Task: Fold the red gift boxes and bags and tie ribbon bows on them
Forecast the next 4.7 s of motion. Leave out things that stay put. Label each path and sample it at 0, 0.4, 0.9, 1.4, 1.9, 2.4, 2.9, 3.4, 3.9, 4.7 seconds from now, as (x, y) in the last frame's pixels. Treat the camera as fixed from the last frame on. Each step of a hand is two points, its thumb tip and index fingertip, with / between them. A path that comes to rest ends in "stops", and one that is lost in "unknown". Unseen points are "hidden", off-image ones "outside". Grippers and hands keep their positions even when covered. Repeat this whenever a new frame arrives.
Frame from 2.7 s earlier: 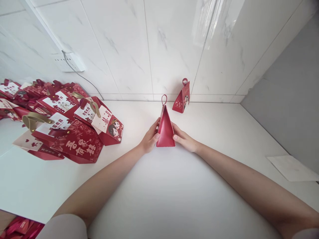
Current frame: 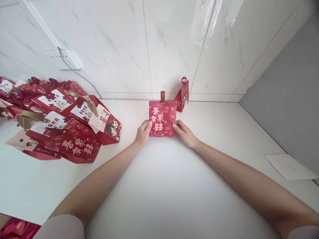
red triangular gift box with calligraphy and loop: (162, 119) (162, 119) (161, 123) (161, 123) (161, 124) (161, 124) (161, 124) (161, 124) (161, 115) (162, 126)
left hand: (152, 122)/(156, 126) (151, 123)/(153, 131) (145, 119)/(149, 119) (153, 123)/(156, 121) (160, 133)/(156, 121) (160, 133)/(155, 121) (160, 133)/(156, 121) (160, 132)/(156, 121) (153, 128)/(156, 127) (158, 131)/(160, 125)
right hand: (174, 124)/(173, 128) (175, 123)/(174, 128) (169, 131)/(169, 127) (172, 132)/(169, 121) (172, 132)/(169, 121) (173, 132)/(170, 121) (173, 132)/(170, 120) (172, 132)/(171, 120) (173, 133)/(164, 127) (169, 134)/(171, 116)

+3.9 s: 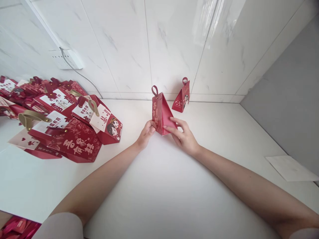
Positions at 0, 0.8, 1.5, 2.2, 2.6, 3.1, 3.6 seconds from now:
red triangular gift box with calligraphy and loop: (162, 116) (163, 126) (163, 128) (164, 130) (170, 136) (171, 136) (168, 133)
left hand: (154, 128)/(157, 127) (158, 131)/(161, 125) (158, 132)/(161, 121) (152, 126)/(157, 122) (164, 137)/(165, 128) (165, 136)/(166, 128) (158, 139)/(159, 117)
right hand: (174, 133)/(165, 127) (169, 134)/(172, 116) (168, 138)/(170, 118) (179, 125)/(182, 115) (172, 125)/(175, 102) (174, 121)/(178, 103) (180, 120)/(179, 116)

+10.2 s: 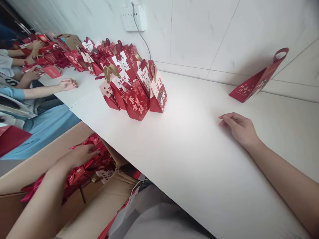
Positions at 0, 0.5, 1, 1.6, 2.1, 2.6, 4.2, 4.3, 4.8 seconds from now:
red triangular gift box with wedding couple: (253, 84) (253, 84) (243, 91) (226, 101) (223, 107) (215, 108) (217, 102) stops
right hand: (224, 117)/(220, 120) (232, 109)/(238, 104) unknown

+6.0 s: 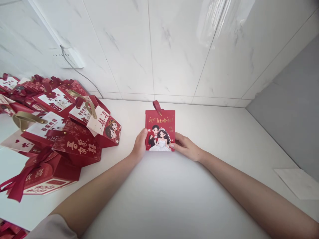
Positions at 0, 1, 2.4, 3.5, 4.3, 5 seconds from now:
red triangular gift box with wedding couple: (160, 131) (160, 131) (169, 111) (169, 111) (169, 111) (176, 112)
red gift box with ribbon bow and white label: (48, 173) (48, 173) hidden (157, 128) (145, 126) (145, 124)
right hand: (171, 145)/(167, 141) (171, 145)/(166, 141) (179, 133)/(181, 125) (177, 133)/(176, 129) (177, 126)/(178, 122) (179, 120)/(182, 114)

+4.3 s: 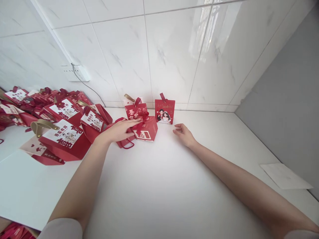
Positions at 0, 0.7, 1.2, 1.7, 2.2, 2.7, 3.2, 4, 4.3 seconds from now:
red triangular gift box with wedding couple: (164, 112) (171, 116) (169, 134) (167, 134) (164, 143) (163, 162) (159, 155) (162, 156) (166, 160)
left hand: (133, 133)/(143, 121) (161, 145)/(165, 139) (158, 139)/(156, 128) (156, 137)/(160, 133) (156, 141)/(157, 135) (163, 141)/(164, 144) (164, 142)/(167, 139) (172, 152)/(170, 151) (174, 157)/(169, 158)
right hand: (175, 129)/(176, 126) (176, 124)/(178, 119) (177, 140)/(174, 131) (176, 143)/(170, 134) (175, 148)/(173, 135) (175, 155)/(180, 136) (176, 151)/(173, 142) (175, 151)/(173, 144) (176, 153)/(175, 153)

